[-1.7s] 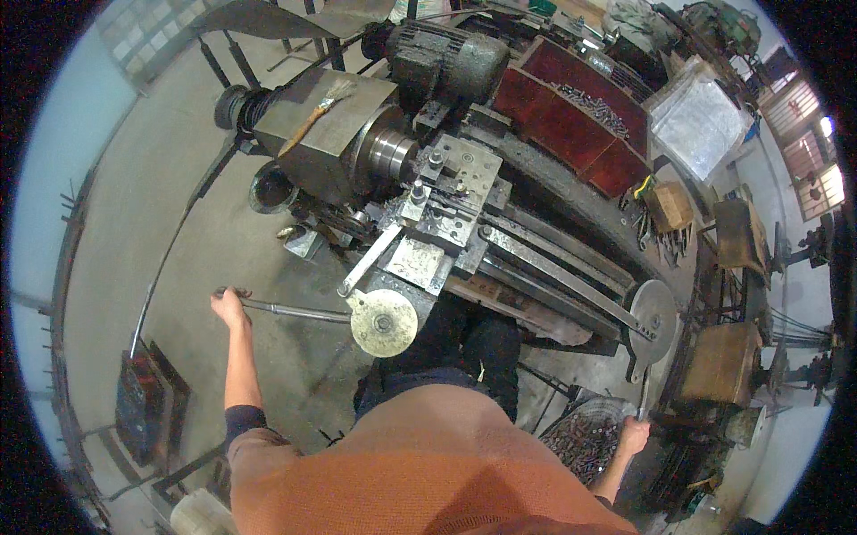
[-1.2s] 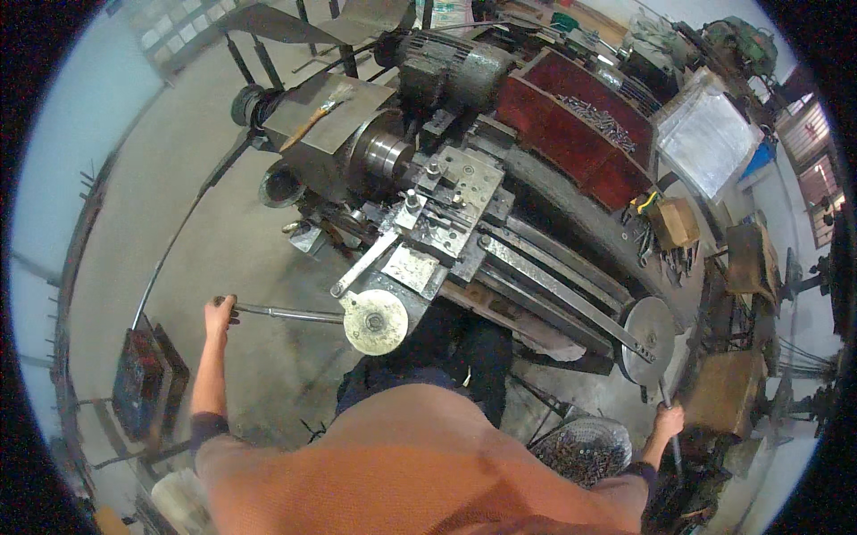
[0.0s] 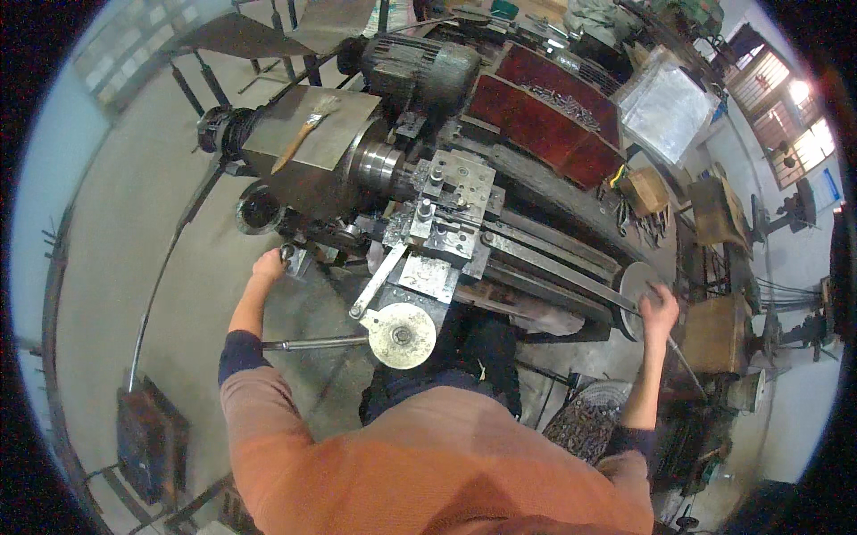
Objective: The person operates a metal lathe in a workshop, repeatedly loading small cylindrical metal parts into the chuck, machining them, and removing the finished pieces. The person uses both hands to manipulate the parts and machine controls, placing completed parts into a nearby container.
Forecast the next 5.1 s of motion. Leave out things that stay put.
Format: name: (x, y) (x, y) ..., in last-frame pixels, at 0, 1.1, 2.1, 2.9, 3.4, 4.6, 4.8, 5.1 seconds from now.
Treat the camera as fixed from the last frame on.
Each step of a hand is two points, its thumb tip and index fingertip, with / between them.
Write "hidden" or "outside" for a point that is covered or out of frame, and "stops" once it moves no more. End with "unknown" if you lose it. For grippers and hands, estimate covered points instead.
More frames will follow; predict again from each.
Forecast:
short steel feed lever with knob: (311, 344) (311, 344) (311, 344) (311, 344) (311, 344) (301, 335) stops
steel carriage lever with large disc: (680, 358) (680, 358) (680, 358) (680, 358) (680, 358) (646, 360) stops
long steel collet lever: (169, 254) (204, 291) (179, 314) (150, 251) (170, 279) stops
small cylindrical metal part: hidden (438, 182) (406, 177) (409, 173) hidden hidden hidden hidden
left hand: (283, 265)/(276, 257) (233, 264)/(225, 262) (190, 285)/(180, 286) (149, 275)/(146, 269) (279, 258)/(276, 251) (227, 300)/(226, 299) (224, 296)/(225, 295) (220, 298)/(220, 296)
right hand: (641, 299)/(650, 284) (428, 199)/(404, 182) (413, 182)/(411, 173) (411, 178)/(412, 173) (515, 206)/(512, 185) (639, 385)/(646, 383) stops

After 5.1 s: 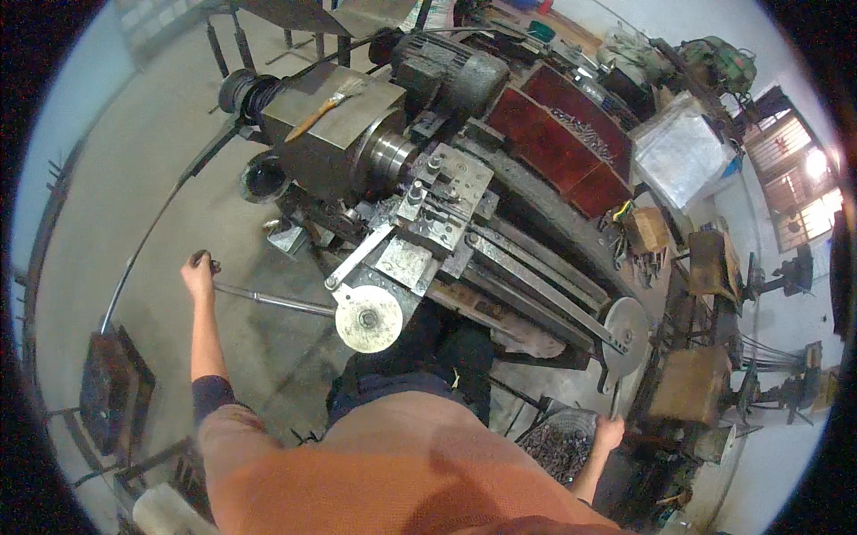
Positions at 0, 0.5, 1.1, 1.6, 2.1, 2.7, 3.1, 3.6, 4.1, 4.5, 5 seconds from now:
short steel feed lever with knob: (272, 300) (299, 274) (305, 261) (305, 262) (294, 244) stops
steel carriage lever with large disc: (616, 397) (635, 399) (617, 399) (644, 392) (645, 413) stops
long steel collet lever: (158, 217) (158, 217) (158, 217) (158, 217) (158, 217) (158, 217) (159, 203) (206, 200) (217, 182) stops
small cylindrical metal part: hidden hidden hidden hidden hidden hidden (404, 164) (403, 161) (499, 230) (518, 238) (569, 179)
left hand: (205, 253)/(206, 251) (250, 221)/(253, 226) (268, 196)/(270, 199) (272, 193)/(272, 194) (281, 229)/(269, 226) (270, 237)/(265, 231) (150, 218)/(143, 214) (199, 262)/(187, 265) (203, 231)/(204, 230) stops
right hand: (603, 418)/(612, 418) (631, 403)/(637, 401) (608, 414)/(617, 414) (638, 395)/(654, 386) (580, 413)/(598, 404) (603, 339)/(613, 323) (416, 182)/(415, 165) (409, 178)/(410, 163) (504, 281)/(493, 242) (519, 286)/(515, 249) (568, 216)/(566, 187)

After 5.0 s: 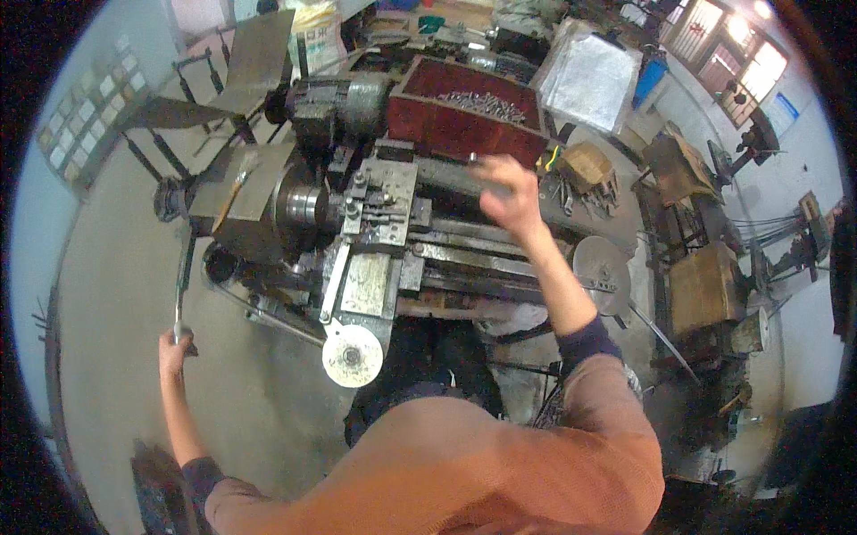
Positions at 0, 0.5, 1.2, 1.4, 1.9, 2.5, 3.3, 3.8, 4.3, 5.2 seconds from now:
short steel feed lever with knob: (268, 317) (268, 317) (268, 317) (281, 327) (274, 362) (267, 375) (253, 401) (271, 360) (282, 339) (264, 309)
steel carriage lever with large disc: (659, 334) (659, 334) (661, 336) (658, 335) (654, 342) (661, 361) (660, 361) (654, 350) (655, 337) (659, 335)
long steel collet lever: (181, 288) (180, 291) (181, 311) (178, 323) stops
left hand: (188, 336)/(189, 336) (187, 336)/(188, 335) (205, 318)/(196, 312) (258, 294)/(253, 286) (266, 315)/(260, 314) (264, 329)/(256, 330) (249, 356)/(240, 347) (262, 317)/(259, 317) (271, 295)/(264, 291) (256, 277)/(253, 270)
right hand: (488, 191)/(474, 166) (532, 221)/(533, 198) (649, 308)/(654, 298) (650, 306)/(652, 302) (649, 322)/(655, 325) (654, 337)/(652, 342) (657, 336)/(657, 341) (648, 326)/(652, 331) (651, 307)/(654, 307) (630, 412)/(631, 404)

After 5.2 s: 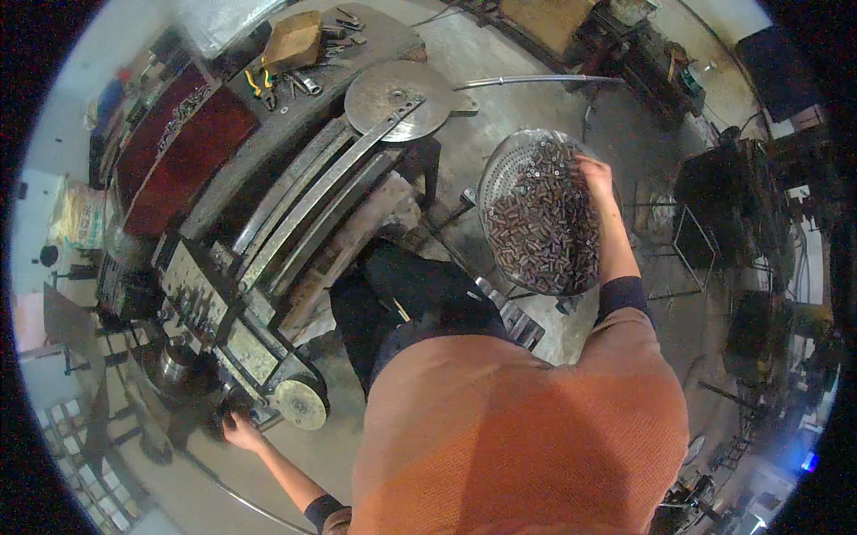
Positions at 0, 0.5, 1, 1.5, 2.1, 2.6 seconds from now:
long steel collet lever: (234, 492) (234, 492) (234, 492) (234, 492) (234, 492) (263, 508)
small cylindrical metal part: hidden hidden (442, 200) (260, 348) (263, 360) (186, 341)
left hand: (232, 414)/(227, 412) (233, 414)/(227, 412) (216, 421)/(209, 418) (264, 351)/(271, 350) (262, 371)/(262, 364) (269, 523)/(260, 525)
right hand: (578, 165)/(572, 156) (519, 178)/(525, 171) (451, 207)/(448, 199) (310, 364)/(277, 361) (294, 354)/(274, 356) (197, 339)/(191, 335)

